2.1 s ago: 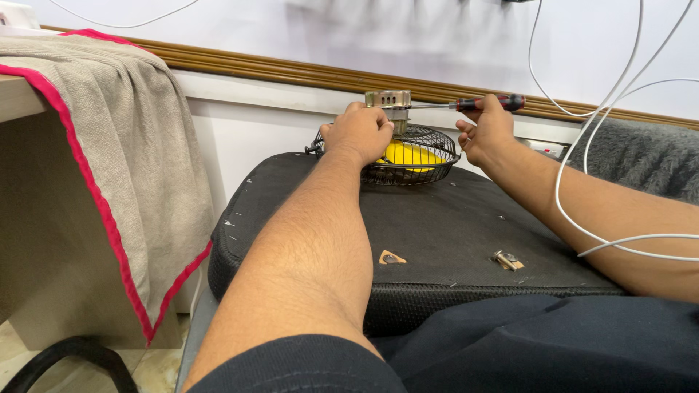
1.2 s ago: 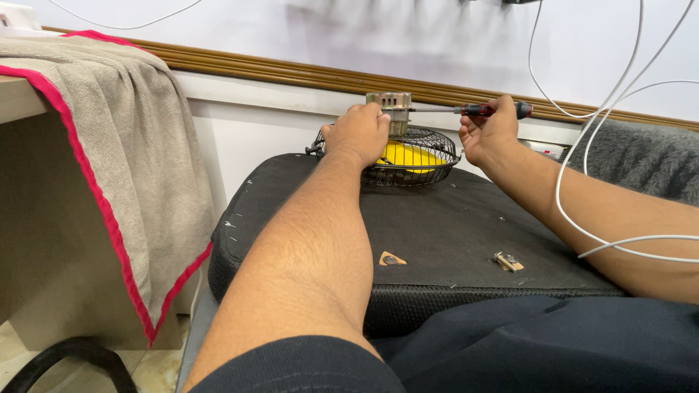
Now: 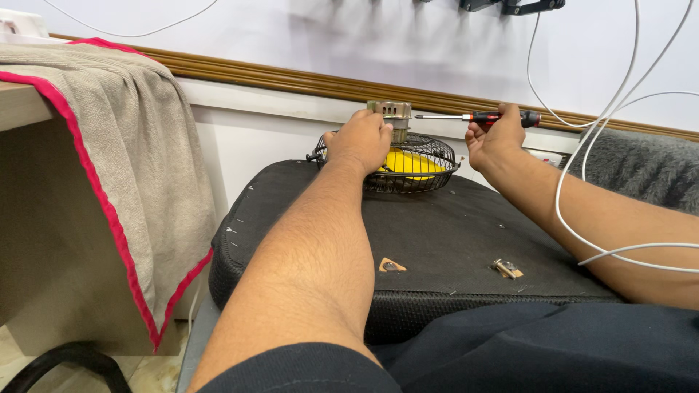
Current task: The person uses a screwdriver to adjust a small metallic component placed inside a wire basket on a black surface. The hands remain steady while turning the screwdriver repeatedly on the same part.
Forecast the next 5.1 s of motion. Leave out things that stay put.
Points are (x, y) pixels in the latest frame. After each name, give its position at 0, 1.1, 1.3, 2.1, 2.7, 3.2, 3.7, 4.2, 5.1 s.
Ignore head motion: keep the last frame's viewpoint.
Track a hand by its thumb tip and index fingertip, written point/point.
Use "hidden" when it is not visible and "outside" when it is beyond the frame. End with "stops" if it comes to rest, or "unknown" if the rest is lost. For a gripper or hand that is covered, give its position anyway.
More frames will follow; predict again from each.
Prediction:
right hand: (504, 105)/(493, 115) (483, 97)/(476, 112) (486, 102)/(476, 112) (486, 99)/(477, 110) (482, 96)/(481, 107) (483, 105)/(474, 110) (483, 97)/(473, 115) (487, 101)/(478, 110) (487, 101)/(473, 119)

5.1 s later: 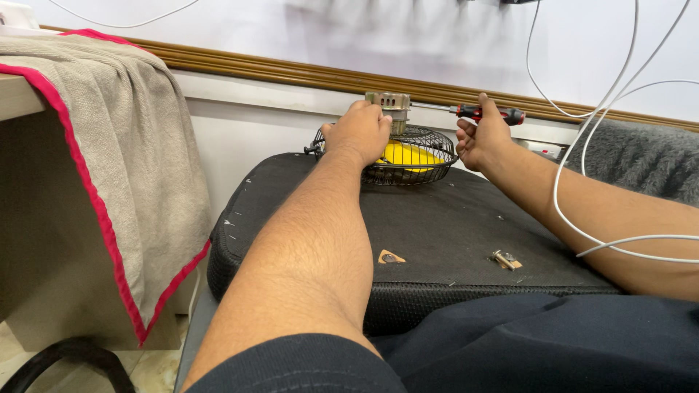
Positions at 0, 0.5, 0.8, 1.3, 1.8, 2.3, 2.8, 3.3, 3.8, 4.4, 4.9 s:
right hand: (484, 94)/(471, 113) (486, 110)/(472, 120) (479, 104)/(468, 120) (485, 108)/(471, 130) (496, 120)/(469, 130) (490, 110)/(470, 135) (487, 119)/(472, 132) (490, 114)/(472, 131) (494, 126)/(478, 131) (491, 113)/(476, 128) (491, 120)/(480, 131)

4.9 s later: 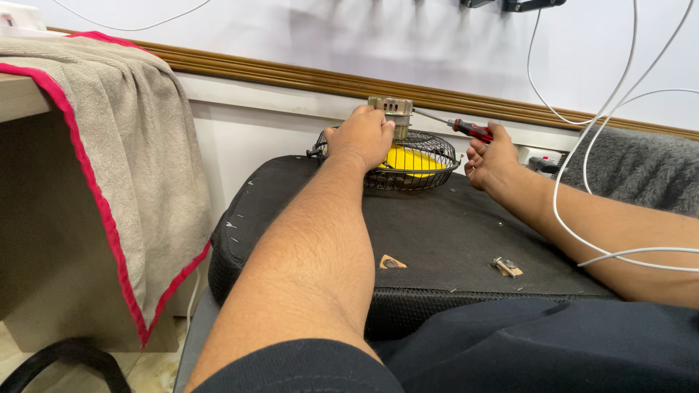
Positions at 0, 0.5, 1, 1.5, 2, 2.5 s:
right hand: (493, 125)/(482, 136) (497, 120)/(482, 139) (492, 126)/(473, 135) (498, 118)/(475, 135) (494, 118)/(477, 134) (494, 110)/(482, 136)

